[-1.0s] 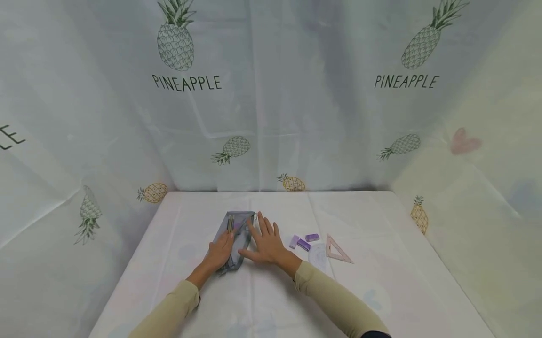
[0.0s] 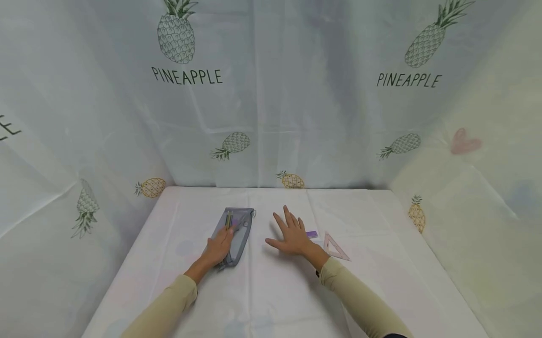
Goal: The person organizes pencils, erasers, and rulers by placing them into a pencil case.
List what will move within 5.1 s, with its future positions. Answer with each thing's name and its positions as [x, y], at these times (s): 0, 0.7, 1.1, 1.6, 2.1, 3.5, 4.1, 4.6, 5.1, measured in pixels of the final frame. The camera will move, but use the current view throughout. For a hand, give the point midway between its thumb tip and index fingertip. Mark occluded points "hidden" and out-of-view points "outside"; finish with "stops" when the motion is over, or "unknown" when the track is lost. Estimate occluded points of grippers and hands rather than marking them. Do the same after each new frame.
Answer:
dark purple eraser: [312, 235] [312, 235] [312, 235] [312, 235] [312, 233] [310, 230] [303, 224] [284, 222] [261, 226]
right hand: [271, 229] [305, 219] [318, 217] [322, 223] [318, 234] [314, 235] [307, 230] [287, 227] [263, 232]

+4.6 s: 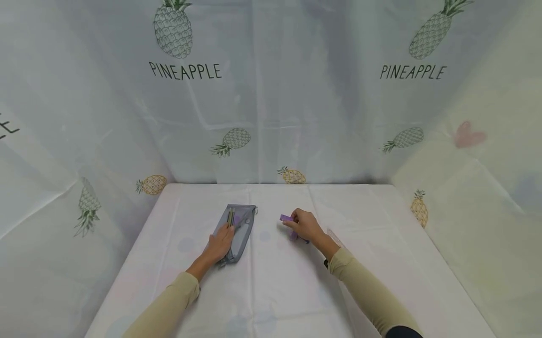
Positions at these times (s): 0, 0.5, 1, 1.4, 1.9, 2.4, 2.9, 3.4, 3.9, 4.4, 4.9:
dark purple eraser: [286, 219] [262, 223] [250, 230] [243, 233] stops
right hand: [289, 224] [264, 229] [252, 236] [244, 240] [242, 240] [244, 235] [249, 229] [246, 234] [248, 238] unknown

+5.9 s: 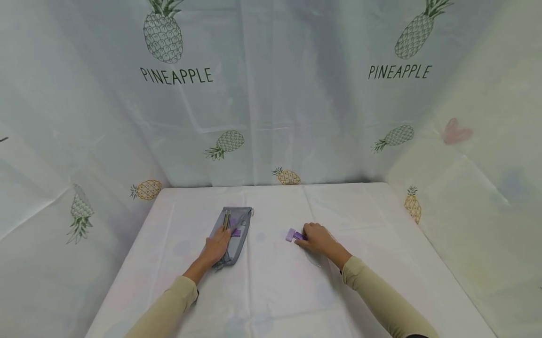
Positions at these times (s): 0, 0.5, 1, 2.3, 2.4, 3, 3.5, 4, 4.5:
dark purple eraser: [299, 237] [298, 235] [297, 235] [267, 230] [265, 231] [250, 235] [237, 236] [234, 237] [230, 239]
right hand: [302, 244] [302, 243] [299, 242] [268, 237] [266, 238] [249, 244] [237, 246] [232, 247] [233, 254]

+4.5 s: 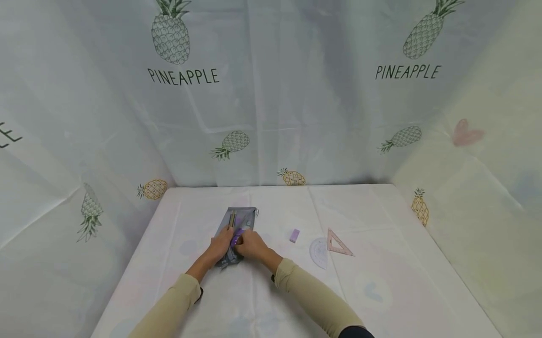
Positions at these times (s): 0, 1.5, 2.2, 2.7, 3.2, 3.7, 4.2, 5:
light purple eraser: [294, 236] [294, 236] [294, 236] [294, 236] [294, 236] [296, 231] [292, 231] [277, 224]
right hand: [238, 253] [246, 247] [259, 241] [279, 236] [292, 235] [295, 239] [294, 241] [278, 232]

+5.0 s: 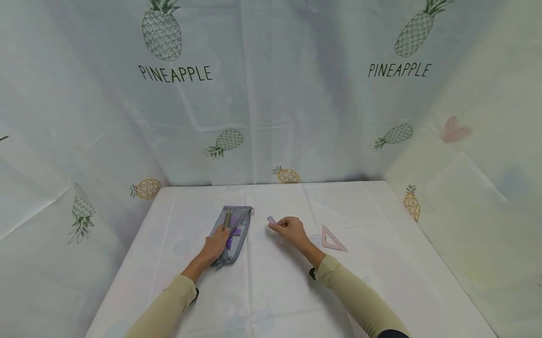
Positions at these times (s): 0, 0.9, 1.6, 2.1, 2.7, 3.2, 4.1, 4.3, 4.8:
light purple eraser: [272, 222] [254, 223] [246, 220] stops
right hand: [273, 230] [255, 230] [248, 228] [244, 228] [242, 221] [247, 231] [288, 229] [300, 230] [329, 233]

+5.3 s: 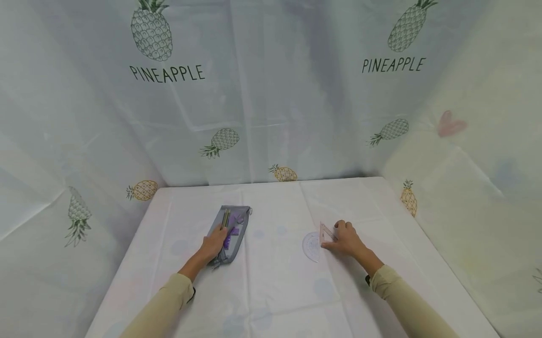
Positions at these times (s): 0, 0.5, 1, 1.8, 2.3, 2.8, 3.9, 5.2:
pink triangle ruler: [328, 237] [327, 233] [329, 228] [321, 223] [306, 215] [282, 217] [235, 229] [232, 234]
right hand: [331, 240] [333, 242] [336, 243] [322, 229] [306, 225] [283, 224] [234, 241] [235, 241]

